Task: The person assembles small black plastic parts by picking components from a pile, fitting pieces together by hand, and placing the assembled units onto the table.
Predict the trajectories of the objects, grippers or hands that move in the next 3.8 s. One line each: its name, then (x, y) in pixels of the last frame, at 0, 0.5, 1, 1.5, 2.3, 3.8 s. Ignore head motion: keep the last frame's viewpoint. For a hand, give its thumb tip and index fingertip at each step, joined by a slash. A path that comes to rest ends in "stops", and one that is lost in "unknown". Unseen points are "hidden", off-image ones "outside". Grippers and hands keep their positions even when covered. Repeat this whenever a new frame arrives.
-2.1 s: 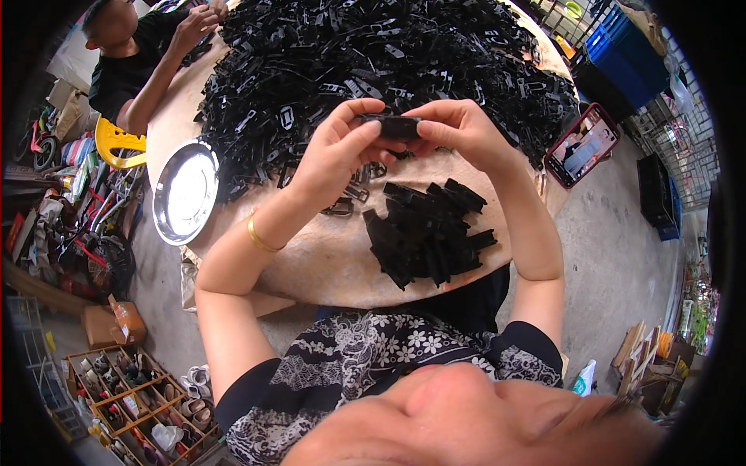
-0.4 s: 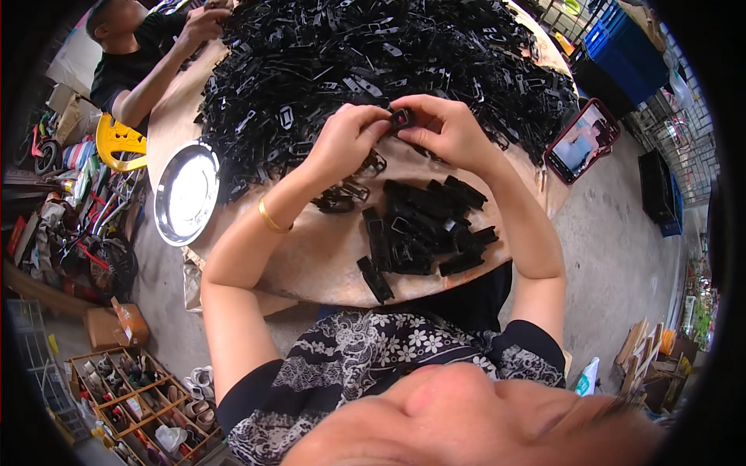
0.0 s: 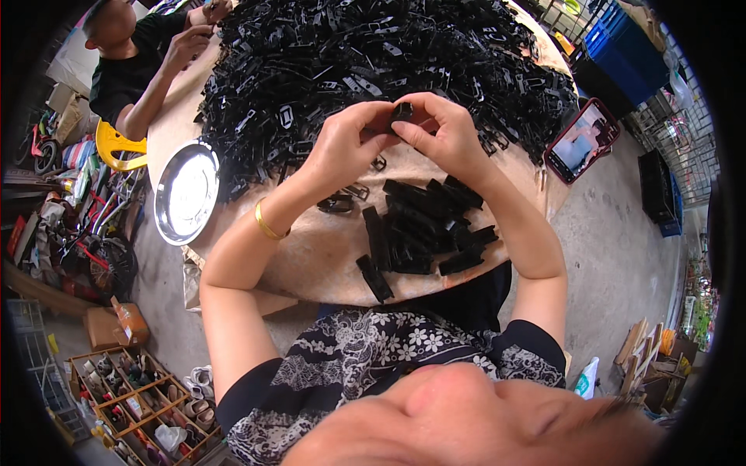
black plastic buckle assembly: (399, 114) (395, 116) (346, 93) (347, 103) (381, 108) (388, 114)
left hand: (388, 136)/(392, 108) (389, 145)/(391, 102) (360, 108)/(353, 74) (353, 105)/(353, 92) (370, 114)/(374, 93) (367, 113)/(377, 99)
right hand: (398, 127)/(400, 107) (402, 134)/(393, 93) (405, 131)/(399, 104) (398, 129)/(402, 122) (405, 110)/(398, 110) (421, 117)/(410, 108)

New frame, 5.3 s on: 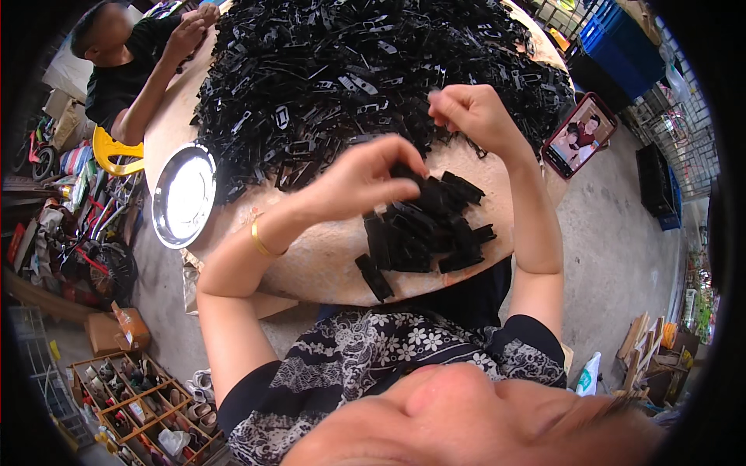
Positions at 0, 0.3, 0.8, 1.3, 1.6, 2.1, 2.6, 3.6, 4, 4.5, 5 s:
black plastic buckle assembly: hidden hidden hidden (375, 115) (380, 122) (377, 115) (374, 120) (387, 119) (395, 121) (382, 115) (429, 245)
left hand: (411, 185)/(417, 167) (411, 165)/(420, 161) (377, 157)/(397, 142) (380, 127)/(383, 107) (383, 132)/(385, 112) (376, 126)/(374, 107) (378, 129)/(374, 104) (362, 112)/(376, 106) (367, 116)/(383, 108) (374, 118)/(375, 82) (420, 250)/(439, 232)
right hand: (431, 107)/(431, 118) (433, 158)/(427, 148) (446, 133)/(440, 125) (445, 138)/(442, 127) (412, 120)/(406, 99) (405, 105)/(404, 106) (392, 117)/(410, 122) (416, 100)/(418, 81) (403, 130)/(392, 106) (399, 129)/(388, 107) (395, 147)/(390, 131)

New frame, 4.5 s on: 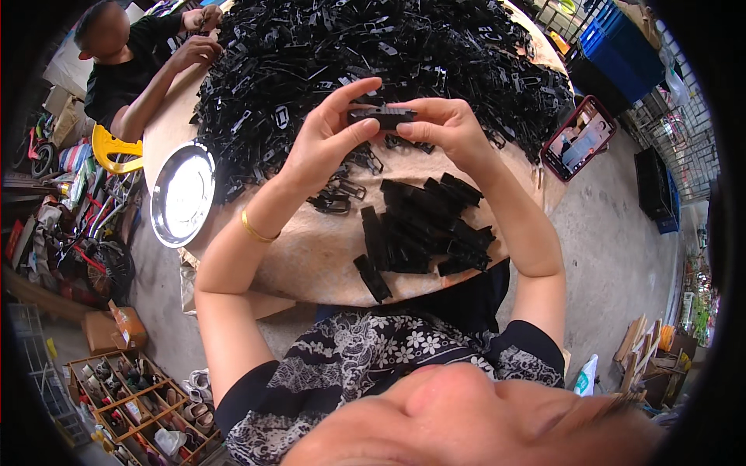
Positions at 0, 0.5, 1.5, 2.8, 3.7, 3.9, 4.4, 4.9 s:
black plastic buckle assembly: (382, 116) (428, 248) (469, 264) hidden hidden hidden hidden hidden
bunch of black plastic buckles: (422, 230) (422, 230) (422, 230) (426, 250) (454, 273) hidden hidden hidden
small black plastic clip: hidden hidden hidden hidden (480, 226) (448, 141) (405, 98) (406, 103)
left hand: (375, 119)/(376, 84) (419, 253)/(439, 235) (305, 104)/(306, 88) (412, 310)/(436, 254) (431, 307)/(452, 281) (422, 329)/(432, 318) (389, 74)/(405, 62) (375, 70)/(385, 64)
right hand: (400, 131)/(389, 109) (395, 149)/(390, 133) (412, 107)/(416, 95) (443, 250)/(450, 241) (477, 238)/(485, 226) (452, 153)/(456, 141) (408, 104)/(407, 96) (410, 112)/(405, 96)

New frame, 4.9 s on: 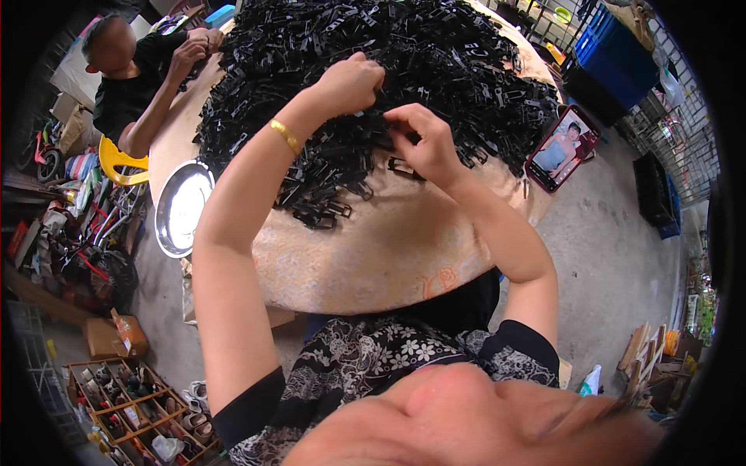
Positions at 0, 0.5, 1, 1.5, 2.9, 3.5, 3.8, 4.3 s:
black plastic buckle assembly: hidden (350, 108) (370, 139) (371, 141) (380, 147) (384, 144) (426, 239) (423, 242)
left hand: (362, 92)/(372, 86) (365, 124)/(357, 96) (354, 128)/(369, 122) (357, 134)/(374, 125) (365, 140)/(373, 126) (384, 152)/(387, 120) (415, 243)/(434, 217) (344, 125)/(352, 100)
right hand: (393, 132)/(388, 117) (391, 131)/(393, 113) (383, 148)/(382, 133) (384, 149)/(379, 130) (379, 163)/(376, 135) (413, 126)/(400, 123) (411, 132)/(414, 122) (420, 111)/(426, 102)

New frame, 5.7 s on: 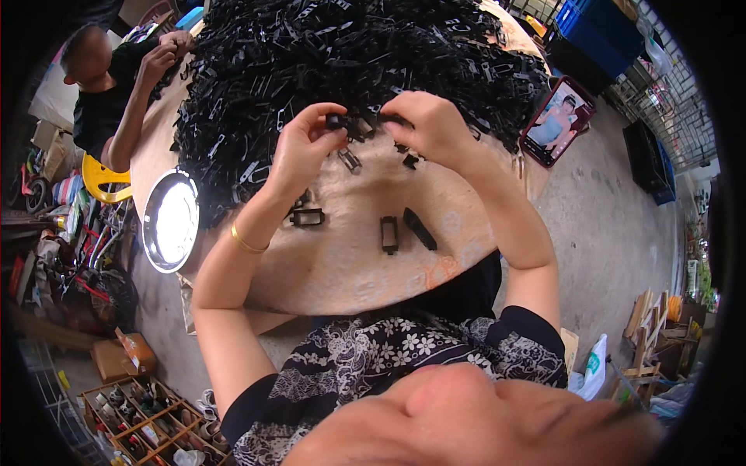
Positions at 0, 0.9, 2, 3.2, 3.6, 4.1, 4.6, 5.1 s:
black plastic buckle assembly: (340, 122) (349, 127) (324, 105) (352, 125) (351, 129) (409, 207) (421, 256) (421, 256)
left hand: (344, 135)/(344, 114) (347, 136)/(340, 120) (301, 105)/(307, 93) (343, 128)/(346, 114) (347, 131)/(345, 106) (399, 213)/(413, 194) (379, 155)/(388, 149) (366, 134)/(374, 129)
right hand: (394, 132)/(392, 119) (382, 117)/(383, 122) (368, 139)/(376, 132) (379, 139)/(371, 119) (369, 139)/(361, 122) (459, 102)/(464, 100) (461, 118)/(456, 101) (378, 138)/(355, 110)

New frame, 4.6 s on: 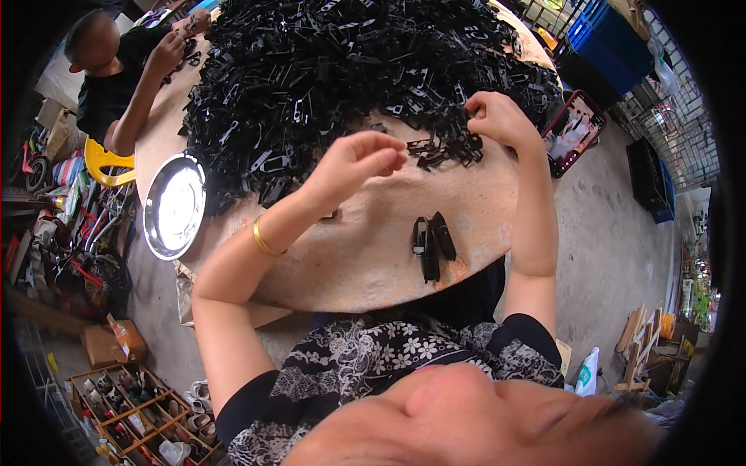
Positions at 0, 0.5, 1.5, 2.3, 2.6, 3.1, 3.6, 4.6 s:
black plastic buckle assembly: hidden (369, 132) (371, 128) (379, 136) (363, 120) (350, 110) (367, 119) (370, 127)
black rectangular plastic frame: (330, 214) (330, 214) (330, 214) (330, 214) (330, 214) (322, 198) (382, 119) hidden
left hand: (394, 154)/(402, 149) (381, 132)/(389, 128) (362, 129)/(367, 117) (375, 140)/(377, 125) (359, 118)/(361, 100) (335, 104)/(345, 97) (347, 114)/(361, 105) (367, 133)/(362, 113)
right hand: (473, 123)/(469, 106) (392, 137)/(371, 107) (431, 136)/(424, 127) (391, 129)/(389, 123) (390, 128)/(394, 119) (354, 206)/(339, 198) (401, 124)/(392, 115) (394, 121)/(385, 114)

